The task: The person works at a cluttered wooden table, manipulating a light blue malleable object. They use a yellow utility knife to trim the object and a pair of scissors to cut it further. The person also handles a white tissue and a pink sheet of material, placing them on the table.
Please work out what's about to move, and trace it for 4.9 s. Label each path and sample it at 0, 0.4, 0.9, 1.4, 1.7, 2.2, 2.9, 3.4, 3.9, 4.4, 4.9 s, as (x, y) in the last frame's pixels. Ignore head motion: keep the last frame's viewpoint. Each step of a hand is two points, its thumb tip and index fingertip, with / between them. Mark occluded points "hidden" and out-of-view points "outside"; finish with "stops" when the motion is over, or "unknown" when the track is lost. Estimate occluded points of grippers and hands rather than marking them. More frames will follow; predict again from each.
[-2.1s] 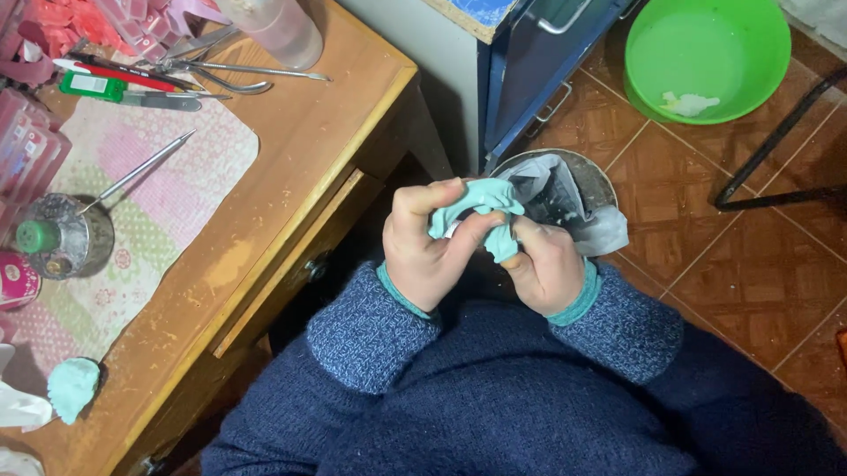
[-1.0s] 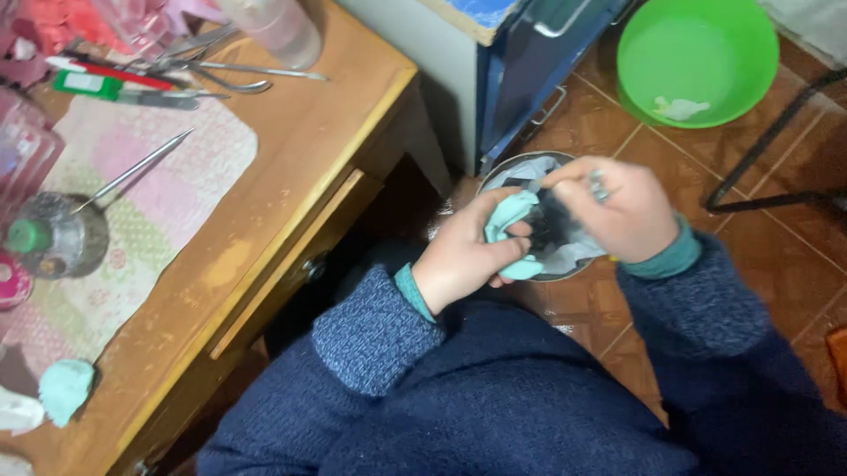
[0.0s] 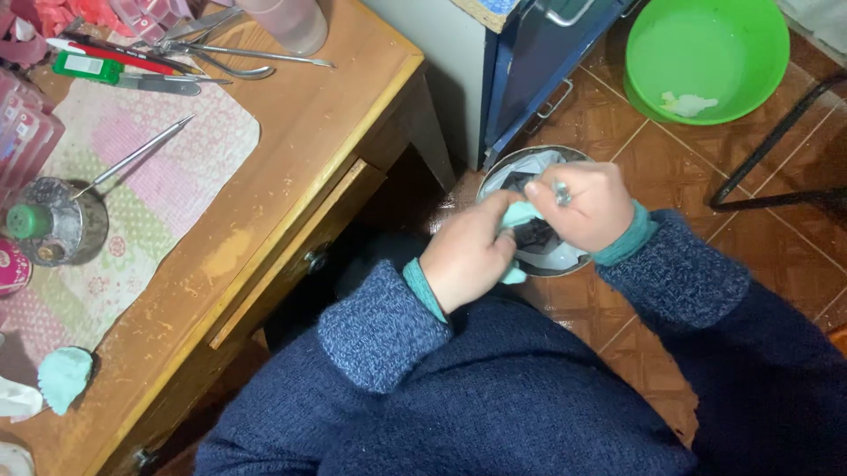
light blue horseshoe-shaped dental cast: (517, 216) (509, 215) (518, 222) (493, 217) (502, 217) (511, 232) (530, 227) (522, 225) (502, 244) (496, 221) (507, 218)
yellow utility knife: (562, 196) (589, 169) (559, 218) (596, 185) (601, 224) (547, 222) (550, 222) (552, 221) (557, 219) (566, 270) (553, 253)
left hand: (510, 236)/(522, 205) (520, 232)/(526, 198) (506, 245)/(521, 208) (524, 247)/(512, 164) (529, 251)/(508, 149) (516, 252)/(511, 189) (506, 248)/(533, 194) (506, 249)/(521, 188) (504, 265)/(514, 168) (514, 258)/(522, 180) (516, 253)/(524, 186)
right hand: (530, 188)/(543, 195) (561, 171)/(578, 179) (528, 223)/(546, 223) (578, 193)/(569, 186) (588, 206)/(571, 210) (536, 240)/(545, 231) (531, 236)/(531, 236) (529, 241)/(533, 259) (549, 238)/(547, 245) (562, 241)/(541, 253) (524, 262)/(539, 276)

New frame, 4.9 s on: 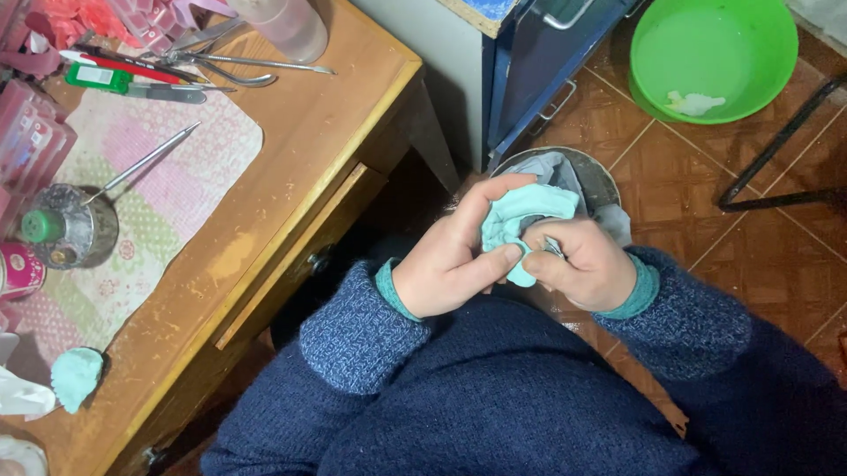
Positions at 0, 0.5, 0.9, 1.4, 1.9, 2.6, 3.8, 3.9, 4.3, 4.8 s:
light blue horseshoe-shaped dental cast: (507, 216) (493, 216) (507, 225) (504, 225) (509, 222) (488, 212) (447, 231) (424, 247) (256, 309) (295, 258)
yellow utility knife: (555, 250) (569, 229) (558, 241) (576, 245) (556, 261) hidden (597, 191) (573, 186) (308, 128) (262, 156)
left hand: (516, 251)/(524, 182) (503, 245)/(520, 177) (519, 266)/(531, 175) (516, 266)/(534, 184) (532, 267)/(537, 175) (521, 264)/(504, 164) (495, 288)/(443, 177) (466, 303)/(411, 178) (316, 354)/(230, 242) (348, 302)/(283, 193)
right hand: (525, 259)/(542, 273) (537, 234)/(562, 234) (522, 253)/(516, 241) (539, 242)/(545, 254) (527, 236)/(515, 223) (563, 211)/(575, 186) (587, 211)/(586, 170) (564, 209)/(574, 149) (260, 213)/(217, 191) outside

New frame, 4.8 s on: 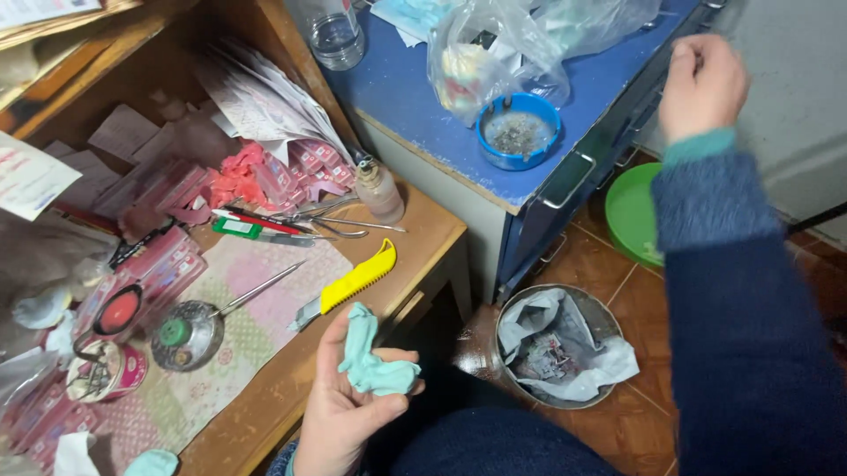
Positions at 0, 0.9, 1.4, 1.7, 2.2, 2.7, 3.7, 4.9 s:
light blue horseshoe-shaped dental cast: (363, 362) (430, 322) (514, 363) (520, 371) (517, 362) (513, 371) hidden (525, 345)
metal scissor-like cutters: hidden hidden (669, 322) (584, 373) (572, 363) (556, 371) (610, 325) (669, 192)
left hand: (401, 400)/(358, 313) (455, 351)/(431, 270) (539, 412)/(538, 306) (546, 420)/(542, 311) (553, 411)/(530, 309) (545, 416)/(532, 312) (541, 362)/(599, 324) (555, 380)/(548, 309)
right hand: (690, 57)/(681, 52) (739, 137)/(743, 128) (649, 384)/(662, 382) (622, 387)/(578, 352) (613, 394)/(574, 339) (594, 410)/(554, 356) (630, 351)/(614, 318) (670, 230)/(660, 210)

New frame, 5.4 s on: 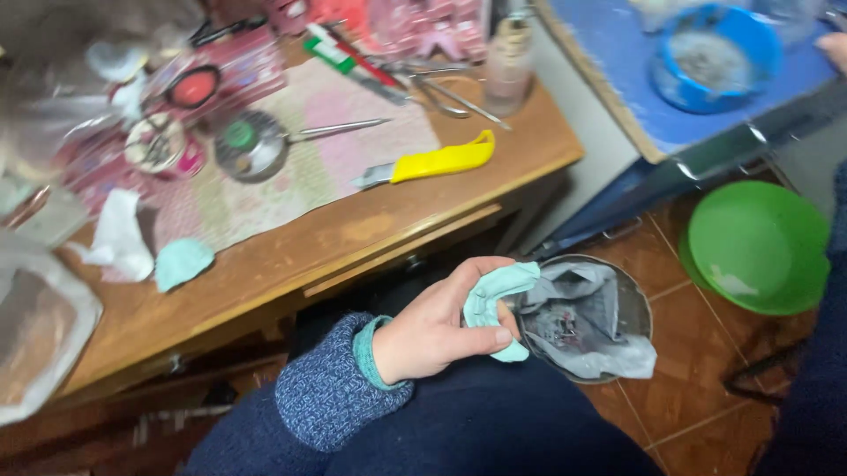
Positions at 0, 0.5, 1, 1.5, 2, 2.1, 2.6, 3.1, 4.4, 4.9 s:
light blue horseshoe-shaped dental cast: (483, 300) (384, 283) (388, 285) (542, 284) (605, 314) (604, 315) (578, 313) (568, 309) (564, 309) (557, 306)
yellow utility knife: (431, 163) (431, 163) (429, 170) (626, 341) (640, 346) (635, 345) (605, 341) (594, 330) stops
left hand: (506, 337)/(516, 269) (398, 315)/(412, 256) (403, 305)/(414, 272) (555, 307)/(565, 280) (613, 337)/(625, 311) (610, 335)/(624, 309) (585, 332)/(594, 308) (568, 322)/(569, 299) (568, 325)/(571, 305) (561, 320)/(558, 301)

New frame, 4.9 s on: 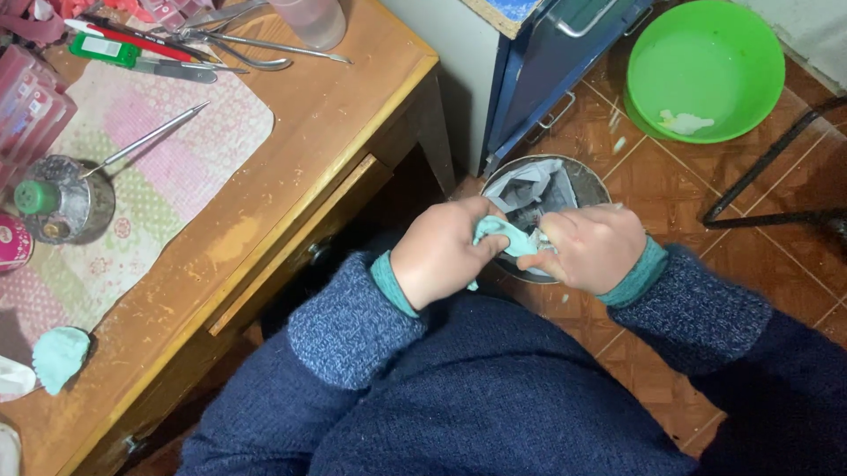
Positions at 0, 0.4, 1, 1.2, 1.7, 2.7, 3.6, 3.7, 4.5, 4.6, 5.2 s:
light blue horseshoe-shaped dental cast: (498, 230) (496, 225) (504, 234) (506, 231) (499, 213) (497, 215) (497, 228) (498, 230) (488, 226) (494, 228) (505, 248)
yellow utility knife: (547, 241) (550, 235) (559, 238) (561, 243) (551, 223) (547, 218) (583, 245) (586, 256) (576, 231) (571, 225) (568, 219)
left hand: (506, 244)/(498, 225) (504, 231)/(499, 215) (517, 253)/(523, 226) (516, 249)/(520, 219) (507, 228)/(499, 201) (502, 229)/(512, 197) (518, 272)/(509, 159) (520, 272)/(515, 169) (511, 266)/(497, 159) (513, 270)/(505, 163) (521, 284)/(527, 189)
right hand: (521, 262)/(565, 244) (524, 247)/(568, 239) (535, 282)/(558, 234) (531, 270)/(561, 239) (521, 233)/(562, 222) (521, 225)/(557, 219) (574, 276)/(576, 255) (560, 301)/(573, 254) (564, 273)/(562, 226) (564, 262)/(558, 217) (528, 237)/(563, 212)

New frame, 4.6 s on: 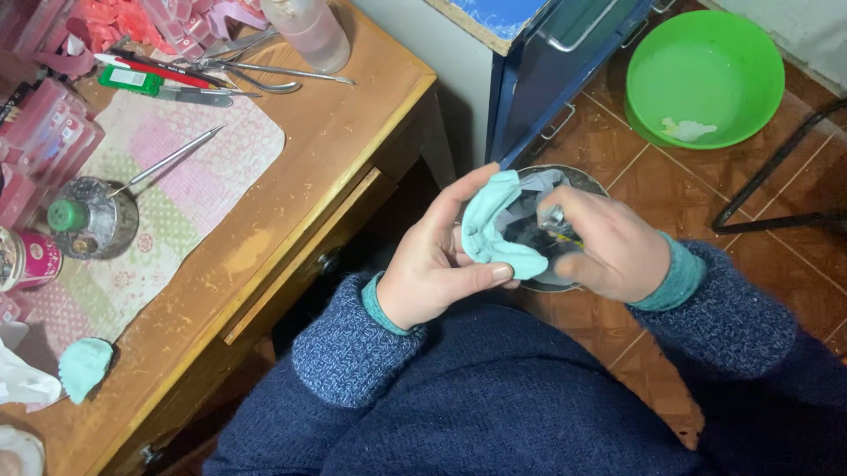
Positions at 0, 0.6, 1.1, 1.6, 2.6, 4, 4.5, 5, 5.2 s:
light blue horseshoe-shaped dental cast: (484, 231) (496, 250) (495, 252) (499, 232) (501, 237) (514, 251) (473, 275) (467, 287) (478, 264)
yellow utility knife: (559, 226) (557, 221) hidden hidden (586, 244) (587, 230) (573, 270) (541, 240) (553, 239)
left hand: (504, 270)/(493, 169) (511, 283)/(516, 193) (510, 286)/(515, 192) (512, 272)/(518, 174) (509, 272)/(469, 167) (503, 282)/(485, 193) (458, 224)/(485, 197) (483, 237)/(510, 251) (496, 278)/(520, 245)
right hand: (552, 261)/(547, 219) (520, 240)/(552, 214) (517, 245)/(526, 228) (570, 219)/(575, 196) (560, 238)/(542, 214) (583, 206)/(553, 185) (546, 292)/(534, 259) (524, 294)/(548, 242) (524, 282)/(546, 239)

